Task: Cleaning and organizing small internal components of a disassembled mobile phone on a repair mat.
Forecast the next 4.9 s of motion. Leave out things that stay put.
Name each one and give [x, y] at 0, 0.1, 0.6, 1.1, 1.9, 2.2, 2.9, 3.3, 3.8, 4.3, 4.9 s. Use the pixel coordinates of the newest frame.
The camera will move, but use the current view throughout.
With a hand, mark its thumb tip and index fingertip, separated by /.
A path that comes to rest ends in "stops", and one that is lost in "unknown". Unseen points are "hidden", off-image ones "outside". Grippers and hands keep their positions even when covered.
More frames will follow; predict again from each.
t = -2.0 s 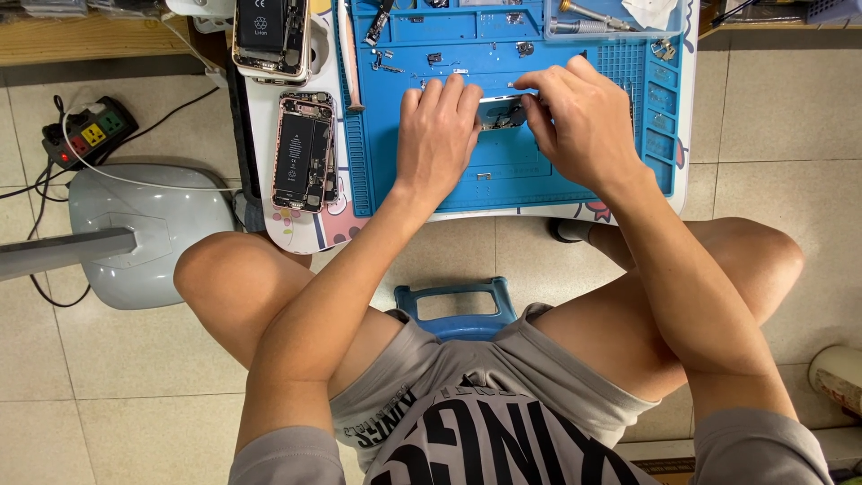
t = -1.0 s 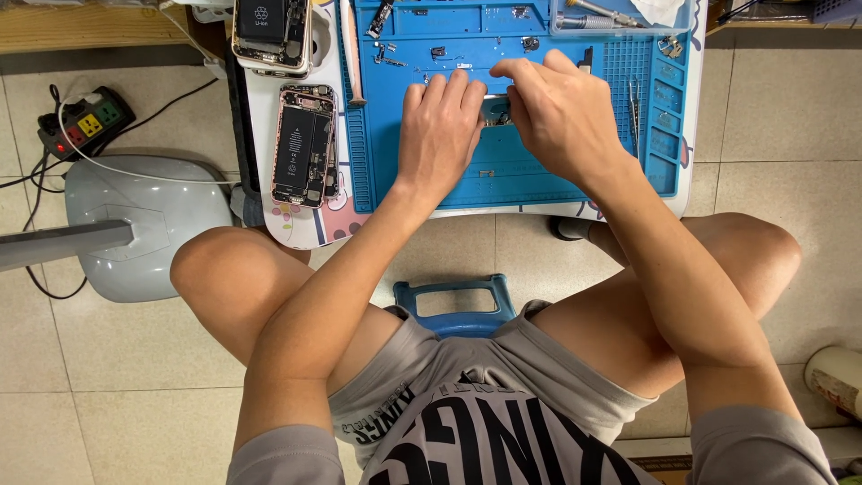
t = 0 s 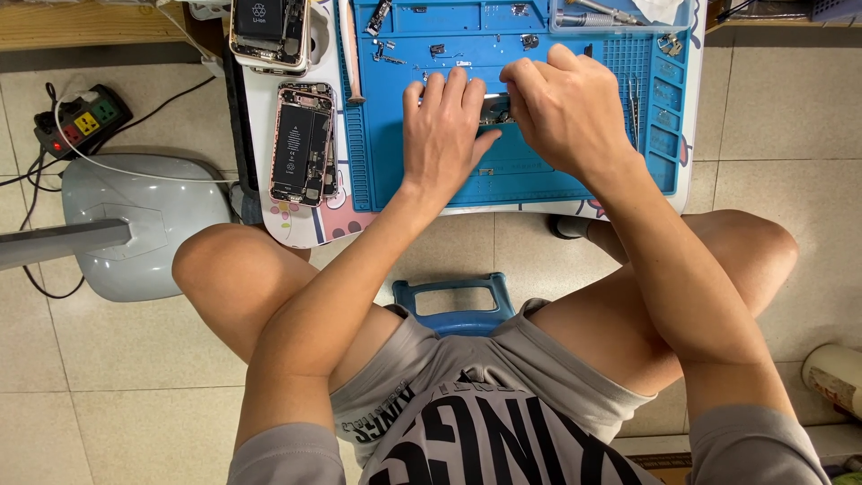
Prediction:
silver precision screwdriver: hidden hidden hidden hidden [527, 95] [531, 105] [559, 133] [566, 147] [555, 163] [555, 169] [605, 98]
left hand: [499, 129]/[472, 96] [497, 122]/[472, 93] stops
right hand: [515, 75]/[518, 84] [531, 90]/[515, 75] [518, 79]/[514, 79] [503, 90]/[512, 83] [538, 92]/[525, 86] [535, 94]/[528, 89] [559, 134]/[556, 123] [571, 156]/[572, 140] [551, 178]/[540, 136] [547, 184]/[527, 139] [596, 118]/[601, 87]

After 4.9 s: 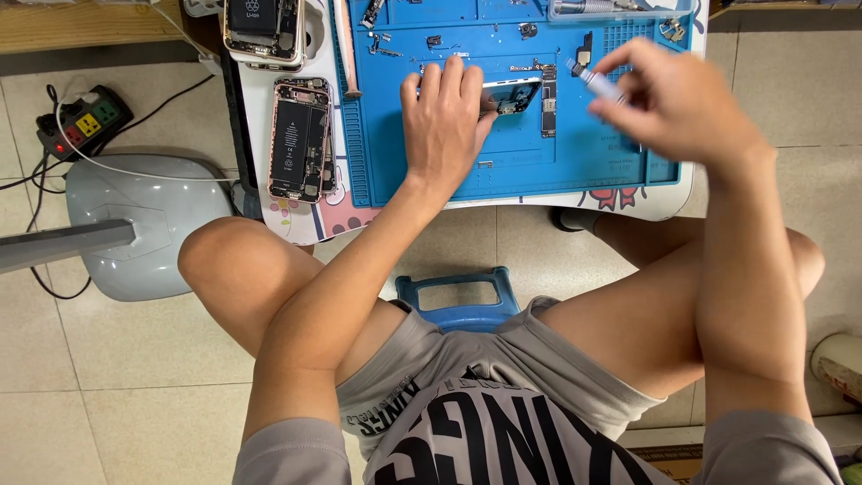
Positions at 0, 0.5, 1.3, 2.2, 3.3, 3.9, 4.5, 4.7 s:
silver precision screwdriver: [603, 88] outside outside stops
metal tweezers: [640, 97] [640, 97] [640, 97] [621, 171] [560, 142] [551, 146] [682, 113] [679, 108]
left hand: [495, 109]/[472, 82] [506, 119]/[473, 81] [510, 119]/[472, 79] [497, 122]/[475, 94] [491, 117]/[473, 90] stops
right hand: [595, 108]/[600, 76] outside [635, 82]/[650, 72] [570, 157]/[583, 137] [524, 137]/[520, 132] [524, 139]/[519, 136] [641, 99]/[636, 99] [644, 97]/[640, 96]

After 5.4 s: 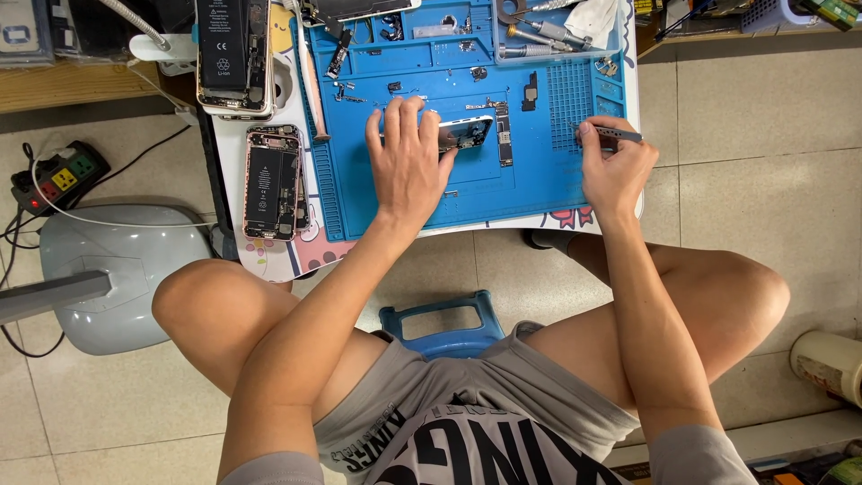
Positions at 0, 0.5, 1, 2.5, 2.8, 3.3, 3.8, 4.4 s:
metal tweezers: [613, 132] [533, 170] [521, 171] [521, 173] [521, 172] [529, 165] [612, 119] [624, 115]
right hand: [587, 122]/[584, 123] [507, 165]/[506, 161] [499, 165]/[495, 162] [497, 165]/[493, 163] [498, 164]/[495, 161] [503, 158]/[500, 157] [588, 110]/[582, 109] [607, 102]/[603, 95]

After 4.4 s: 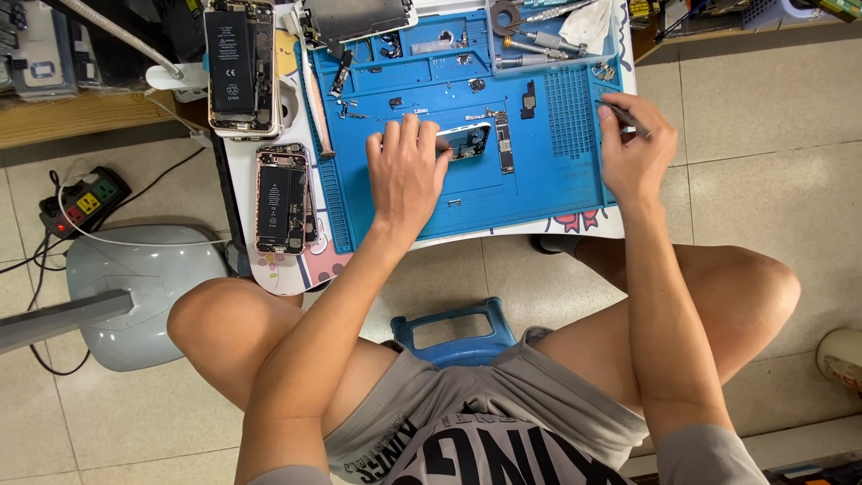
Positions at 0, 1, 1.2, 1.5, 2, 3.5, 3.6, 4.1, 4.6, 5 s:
silver phone housing: [435, 144] [421, 159] [423, 162] [430, 164] [430, 164] [427, 163] stops
silver precision screwdriver: [550, 42] [550, 42] [550, 42] [550, 42] [548, 40] [503, 129] [503, 127] [494, 141] [492, 142] [485, 150]
metal tweezers: [624, 117] [582, 144] [573, 132] stops
left hand: [448, 155]/[434, 141] [424, 157]/[409, 125] [432, 157]/[420, 126] [453, 172]/[440, 129] [451, 176]/[440, 129] [458, 186]/[462, 159] [456, 185]/[459, 162] [454, 183]/[445, 169] [454, 182]/[464, 159] [454, 181]/[463, 164]
right hand: [604, 106]/[600, 99] [551, 119]/[544, 113] [558, 81]/[555, 80] [569, 36]/[574, 22] [556, 47]/[565, 33] [488, 137]/[491, 131] [487, 138]/[490, 135] [476, 152]/[480, 147] [476, 154]/[479, 148] [465, 157]/[475, 148]

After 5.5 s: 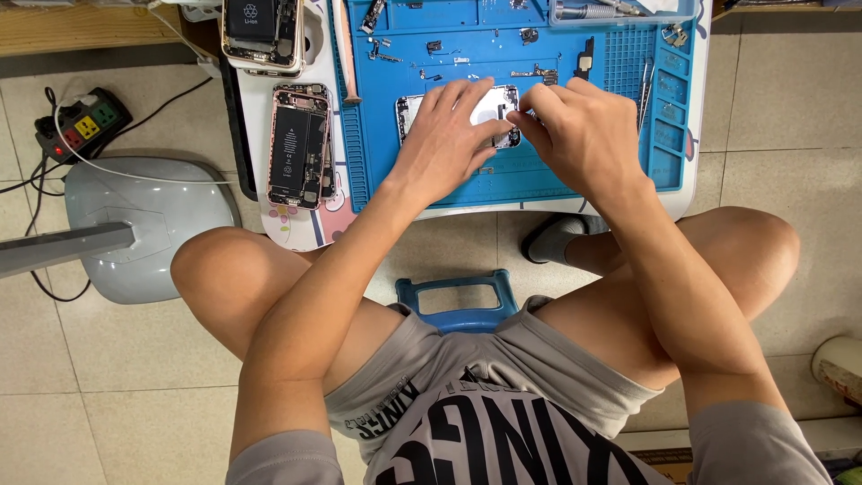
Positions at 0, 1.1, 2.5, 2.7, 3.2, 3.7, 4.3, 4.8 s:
silver precision screwdriver: [525, 117] [523, 113] [575, 88] [634, 38] outside outside outside outside
metal tweezers: [644, 98] [644, 98] [644, 98] [644, 98] [644, 98] [644, 98] [660, 107] [622, 182]
right hand: [513, 107]/[535, 112] [528, 108]/[534, 107] [557, 86]/[568, 66] [611, 24]/[622, 35] outside outside [645, 83]/[653, 72] [642, 151]/[621, 152]

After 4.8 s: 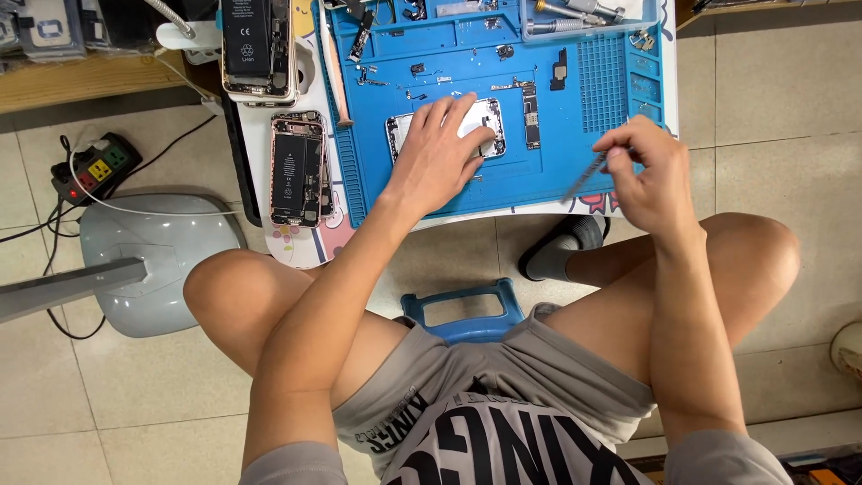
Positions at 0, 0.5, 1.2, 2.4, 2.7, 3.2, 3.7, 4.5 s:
metal tweezers: [590, 172] [570, 143] [544, 134] [539, 131] [548, 119] [512, 70] [493, 71] [499, 65]
right hand: [618, 148]/[598, 150] [574, 132]/[585, 125] [516, 135]/[521, 143] [508, 132]/[511, 135] [516, 115]/[517, 122] [495, 69]/[495, 85] [480, 71]/[483, 86] [488, 66]/[492, 79]

